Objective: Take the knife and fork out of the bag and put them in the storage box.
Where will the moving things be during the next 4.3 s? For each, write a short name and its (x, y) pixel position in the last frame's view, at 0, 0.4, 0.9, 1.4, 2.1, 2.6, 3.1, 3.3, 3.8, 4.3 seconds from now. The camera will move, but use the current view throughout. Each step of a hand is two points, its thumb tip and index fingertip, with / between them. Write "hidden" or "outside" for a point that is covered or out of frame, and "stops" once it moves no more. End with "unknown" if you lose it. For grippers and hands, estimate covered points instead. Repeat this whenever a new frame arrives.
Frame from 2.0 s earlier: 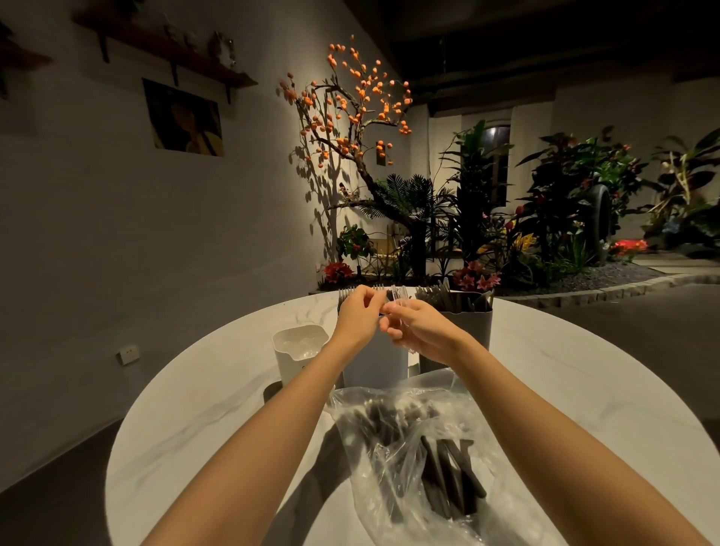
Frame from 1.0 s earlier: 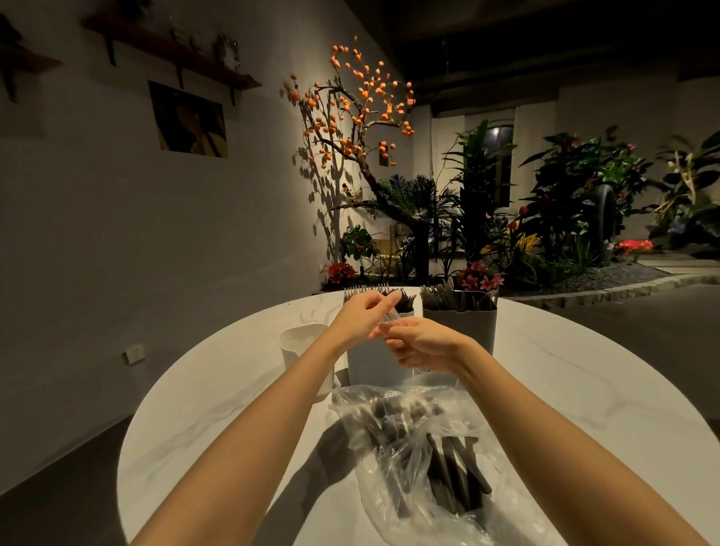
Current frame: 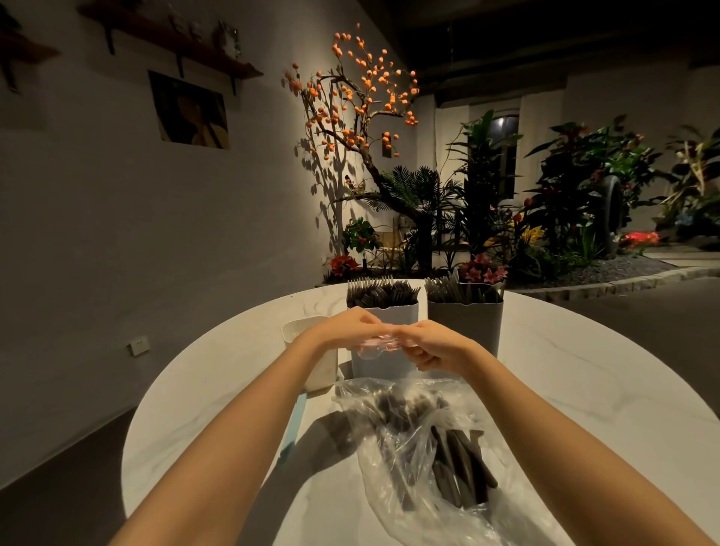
bunch of clear plastic spoons: (380, 342) (387, 361) (391, 344) (376, 330) (331, 319) (311, 324) (303, 313) (304, 309) (309, 308) (300, 328)
left hand: (396, 325)/(384, 345) (401, 353)/(388, 370) (393, 338)/(383, 359) (378, 324)/(369, 347) (330, 318)/(337, 332) (310, 317)/(322, 328) (300, 308)/(311, 321) (300, 307)/(307, 323) (301, 308)/(311, 322) (285, 325)/(291, 317)
right hand: (389, 330)/(404, 349) (388, 336)/(403, 362) (395, 311)/(398, 349) (381, 336)/(378, 336) (368, 314)/(364, 313) (327, 332)/(322, 347) (312, 315)/(313, 323) (315, 299)/(318, 296) (301, 291)/(306, 294) (296, 321)/(303, 318)

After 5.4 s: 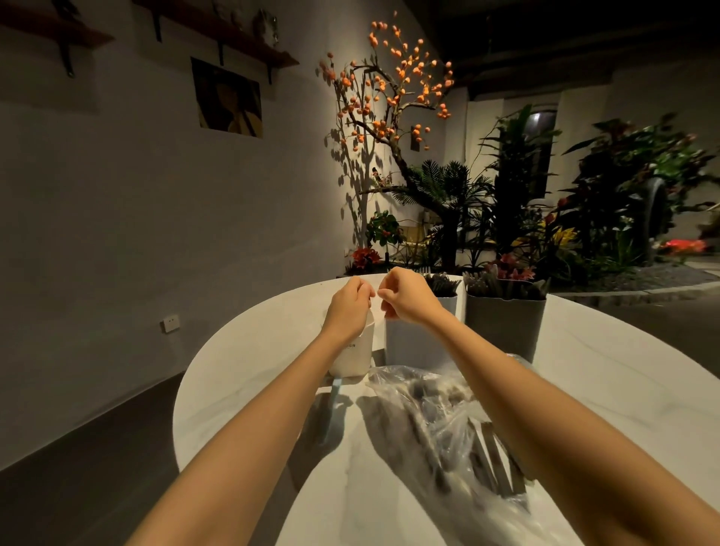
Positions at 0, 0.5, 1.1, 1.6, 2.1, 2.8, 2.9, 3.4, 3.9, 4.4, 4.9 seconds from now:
clear plastic bag: (464, 448) (464, 448) (464, 448) (481, 434) (488, 438) (490, 448) (490, 447) (491, 447) (500, 445) (506, 449) (506, 468)
bunch of black plastic knives: (495, 459) (495, 459) (495, 459) (495, 459) (492, 440) (512, 445) (504, 441) (509, 438) (556, 457) (547, 448) (529, 413)
left hand: (361, 284)/(371, 297) (428, 315)/(436, 334) (482, 403)/(475, 404) (440, 416)/(435, 388) (459, 408)/(446, 383) (476, 449)/(471, 431) (470, 447)/(468, 431) (477, 439)/(467, 427) (461, 427)/(456, 395) (437, 376)/(436, 360) (432, 353)/(440, 351)
right hand: (380, 288)/(382, 290) (440, 317)/(443, 321) (479, 390)/(483, 409) (495, 422)/(502, 430) (482, 436)/(484, 425) (496, 421)/(489, 414) (482, 428)/(485, 419) (489, 424)/(496, 427) (506, 428)/(522, 459) (504, 424)/(528, 458) (490, 388)/(497, 420)

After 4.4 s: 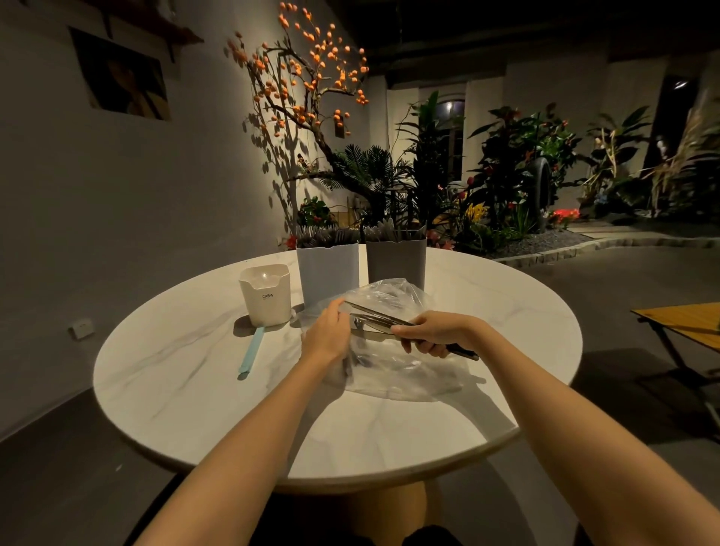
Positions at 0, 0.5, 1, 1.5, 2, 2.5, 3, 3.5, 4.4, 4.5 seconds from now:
bunch of black plastic knives: (412, 331) (398, 309) (382, 274) (381, 285) (377, 297) (373, 302) (367, 291) (374, 287) (388, 288) (388, 287)
left hand: (340, 304)/(341, 295) (334, 285)/(342, 286) (341, 251)/(355, 266) (361, 269)/(372, 284) (367, 282)/(372, 299) (360, 278)/(365, 291) (377, 274)/(376, 279) (379, 277)/(387, 274) (400, 308)/(404, 311) (399, 310)/(404, 309)
right hand: (390, 329)/(407, 350) (378, 304)/(384, 327) (367, 265)/(365, 284) (367, 280)/(362, 294) (366, 291)/(360, 307) (369, 292)/(353, 306) (361, 296)/(351, 299) (376, 301)/(362, 287) (372, 278)/(369, 284) (371, 278)/(367, 287)

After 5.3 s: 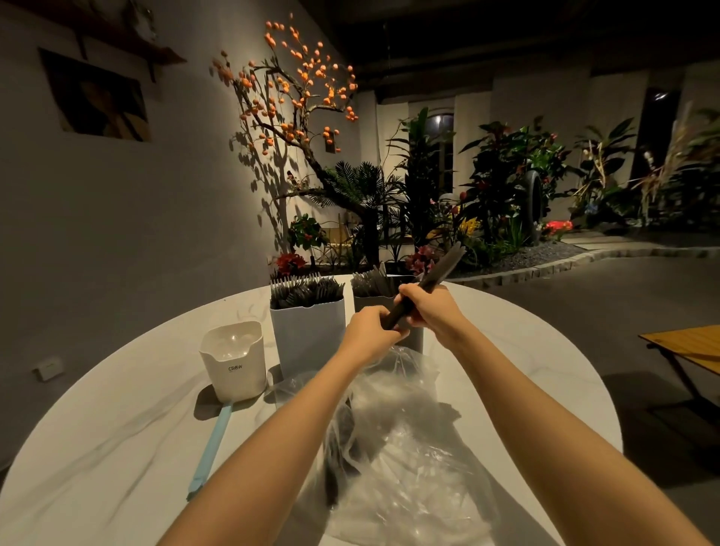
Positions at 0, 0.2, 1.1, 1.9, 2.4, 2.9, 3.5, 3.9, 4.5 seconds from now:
clear plastic bag: (394, 459) (394, 459) (394, 459) (394, 459) (394, 459) (394, 459) (379, 443) (368, 430) (362, 428)
bunch of black plastic knives: (422, 288) (441, 273) (414, 272) hidden hidden hidden hidden hidden hidden
bunch of black plastic forks: (339, 450) (339, 450) (339, 450) (339, 450) (339, 450) (339, 450) (339, 450) (339, 450) (343, 430)
left hand: (406, 329)/(398, 330) (393, 311)/(384, 295) (381, 296)/(386, 290) (371, 287)/(379, 306) (356, 324)/(368, 345) (354, 373)/(360, 396) (333, 417)/(325, 420) (297, 434)/(329, 429) (307, 410)/(323, 401)
right hand: (402, 287)/(397, 300) (430, 267)/(422, 276) (392, 271)/(409, 251) (387, 282)/(386, 279) (368, 319)/(375, 327) (368, 383)/(371, 391) (400, 412)/(405, 431) (380, 427)/(378, 438) (355, 408)/(355, 404)

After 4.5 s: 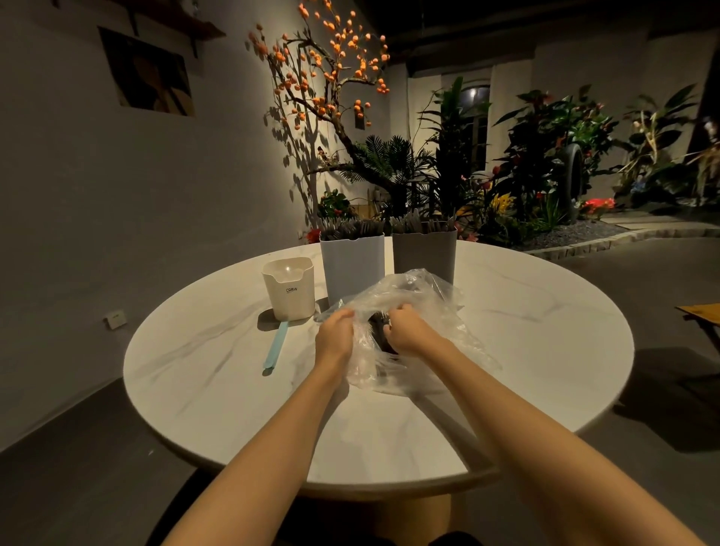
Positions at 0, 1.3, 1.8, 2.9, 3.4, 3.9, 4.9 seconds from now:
clear plastic bag: (399, 335) (399, 329) (399, 331) (397, 341) (400, 342) (415, 350) (415, 350)
bunch of black plastic forks: (384, 334) (386, 329) (388, 330) (406, 334) (401, 318) (400, 283) (412, 275)
single dark plastic knife: hidden hidden hidden hidden (408, 312) (411, 298) (422, 288)
single clear plastic spoon: hidden hidden hidden hidden hidden (389, 241) (421, 233)
left hand: (353, 320)/(366, 315) (356, 318)/(338, 290) (361, 319)/(340, 292) (371, 333)/(347, 294) (348, 310)/(336, 298) (363, 300)/(364, 279) (414, 284)/(424, 289)
right hand: (393, 324)/(392, 324) (382, 331)/(368, 330) (357, 332)/(386, 326) (381, 327)/(377, 335) (378, 307)/(371, 314) (380, 263)/(375, 270) (408, 248)/(392, 252)

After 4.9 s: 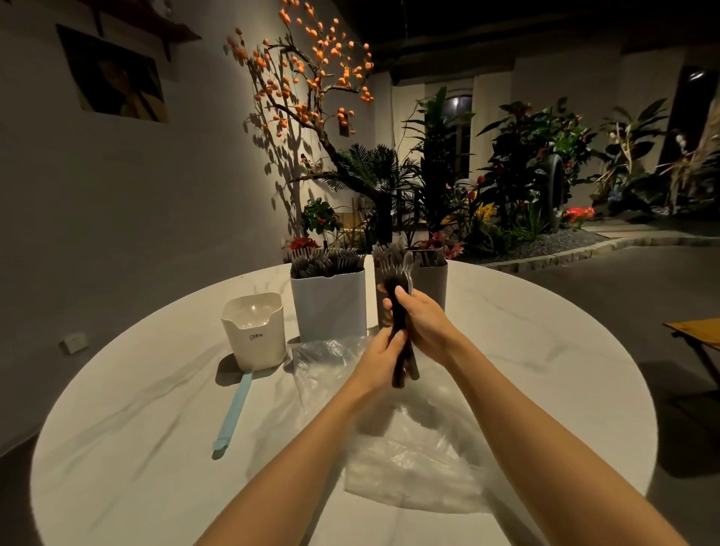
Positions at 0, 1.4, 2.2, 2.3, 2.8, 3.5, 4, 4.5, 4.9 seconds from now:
bunch of black plastic forks: (398, 321) (391, 328) (383, 294) (381, 287) (382, 268) (387, 262) (379, 244) (363, 237) (355, 226)
single dark plastic knife: (409, 335) (410, 328) (425, 262) (433, 249) (443, 215) hidden hidden hidden hidden
single clear plastic spoon: (408, 270) (412, 307) hidden hidden hidden (400, 230) (381, 229) (366, 219) (365, 203)
left hand: (401, 330)/(412, 334) (389, 339)/(402, 346) (379, 306)/(390, 318) (376, 300)/(390, 310) (375, 280)/(390, 290) (379, 275)/(396, 285) (340, 278)/(351, 272) (315, 286)/(319, 270) (313, 287)/(316, 268)
right hand: (393, 288)/(375, 293) (389, 317)/(391, 320) (431, 245)/(423, 253) (444, 232)/(436, 239) (451, 206)/(441, 209) (390, 237)/(390, 247) (374, 234)/(379, 252) (361, 225)/(359, 234) (357, 207)/(356, 217)

